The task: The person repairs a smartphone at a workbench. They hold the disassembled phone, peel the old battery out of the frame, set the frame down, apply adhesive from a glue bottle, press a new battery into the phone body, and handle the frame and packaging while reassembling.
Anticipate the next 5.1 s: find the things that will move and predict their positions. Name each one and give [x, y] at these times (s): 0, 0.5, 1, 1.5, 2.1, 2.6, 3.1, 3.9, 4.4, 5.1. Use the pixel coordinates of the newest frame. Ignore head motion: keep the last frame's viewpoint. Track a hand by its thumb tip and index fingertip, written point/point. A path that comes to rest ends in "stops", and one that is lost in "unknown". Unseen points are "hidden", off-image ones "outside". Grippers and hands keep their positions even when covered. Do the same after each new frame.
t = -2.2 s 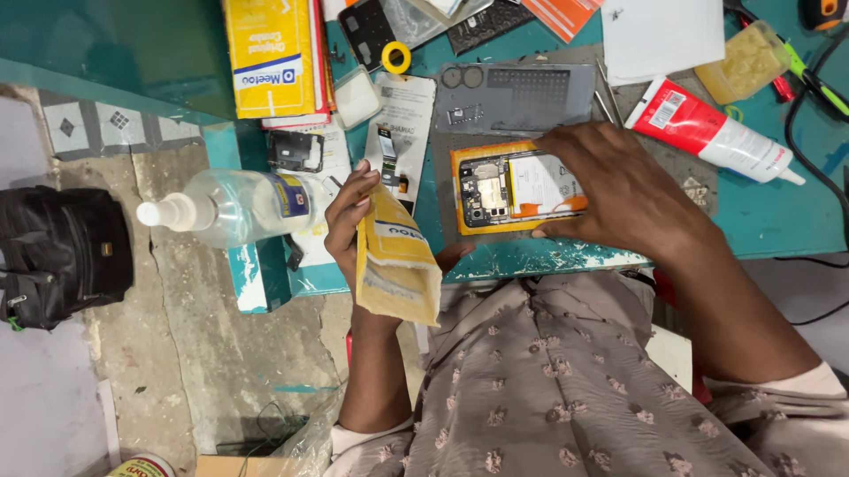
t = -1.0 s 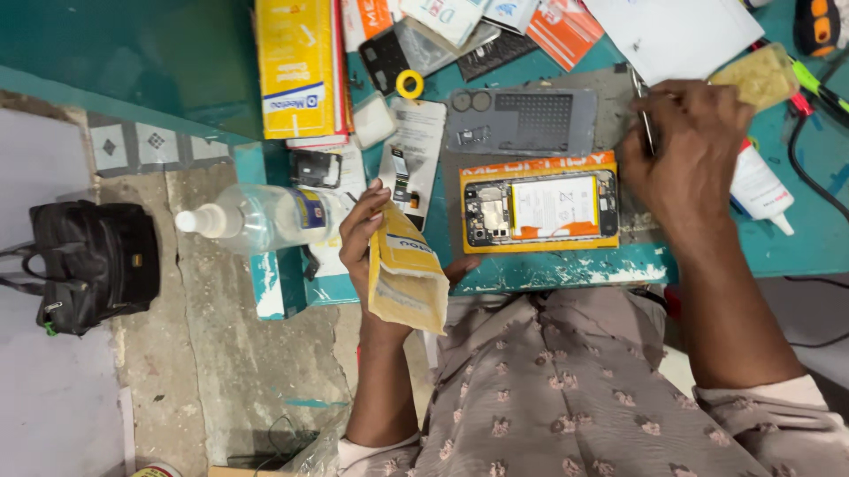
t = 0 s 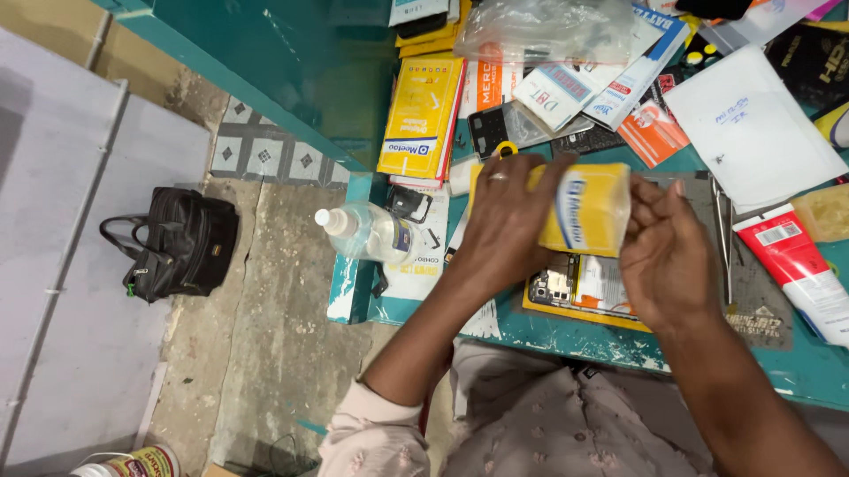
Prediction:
yellow Meetoo envelope, torn open: [557, 208] [563, 136] [581, 96] [609, 90] [608, 92] [607, 98] [579, 106] [512, 315] [515, 329] [508, 321]
left hand: [558, 246]/[562, 159] [604, 188]/[643, 131] [624, 165]/[642, 112] [632, 159]/[668, 125] [631, 156]/[661, 113] [636, 162]/[671, 124] [612, 147]/[693, 93] [526, 293]/[469, 268] [539, 309]/[472, 283] [533, 307]/[466, 274]
right hand: [678, 186]/[628, 179] [639, 162]/[607, 145] [636, 141]/[607, 122] [643, 134]/[617, 125] [636, 136]/[615, 126] [642, 128]/[609, 119] [650, 141]/[623, 130] [602, 201]/[632, 208] [630, 209]/[618, 203] [625, 213]/[612, 204]

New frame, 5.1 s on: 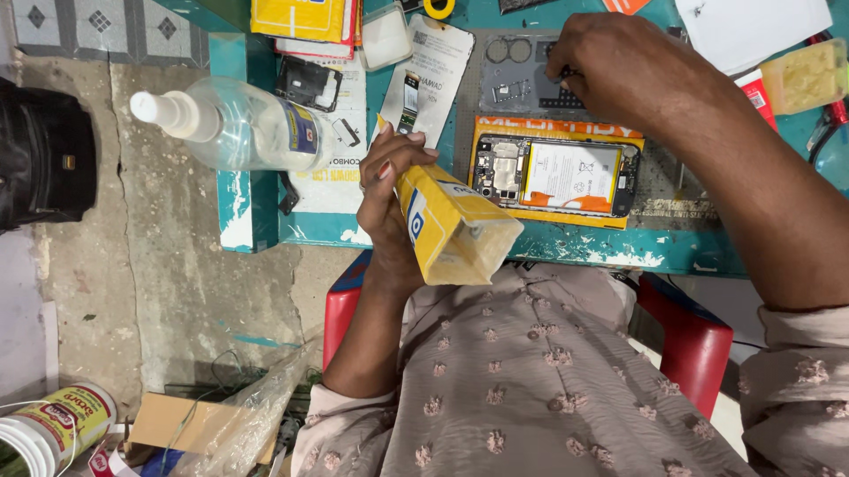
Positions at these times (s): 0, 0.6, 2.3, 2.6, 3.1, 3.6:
yellow Meetoo envelope, torn open: [448, 221] [438, 219] [467, 215] [478, 68] hidden hidden
left hand: [474, 201]/[394, 169] [448, 191]/[373, 160] [500, 194]/[410, 168] [504, 105]/[557, 56] unknown
right hand: [572, 82]/[558, 71] [617, 1]/[582, 23] [586, 61]/[588, 27] outside/[632, 11] [705, 14]/[603, 15] [701, 16]/[640, 4]

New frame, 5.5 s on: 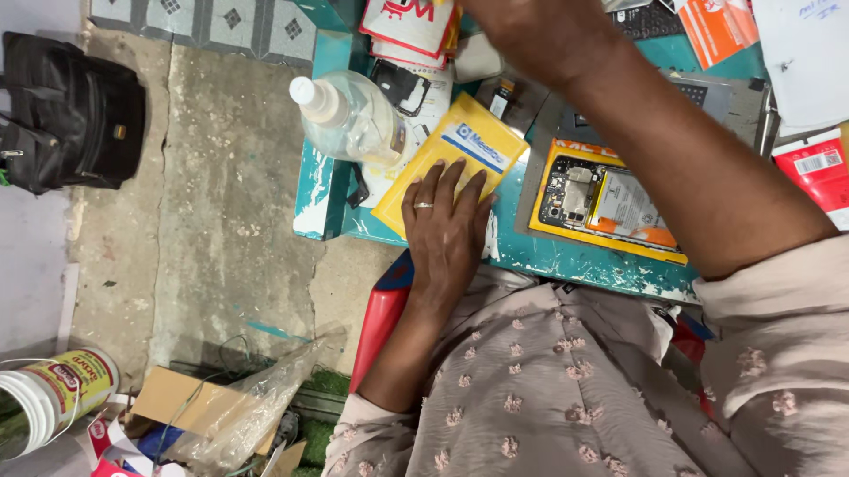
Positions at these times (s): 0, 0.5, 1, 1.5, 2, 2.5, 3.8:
yellow Meetoo envelope, torn open: [451, 170] [455, 192] stops
yellow Meetoo envelope with white tape strip: hidden [581, 101] [718, 209] [686, 100] [638, 106] [616, 83] [725, 191]
black hollow phone frame: hidden hidden hidden hidden [729, 101] [785, 100] [751, 124]
left hand: [492, 200]/[481, 173] [591, 197]/[478, 122] [624, 201]/[691, 99] [639, 168]/[768, 7] [586, 168]/[665, 18] [589, 149]/[618, 11] [667, 148]/[697, 79]

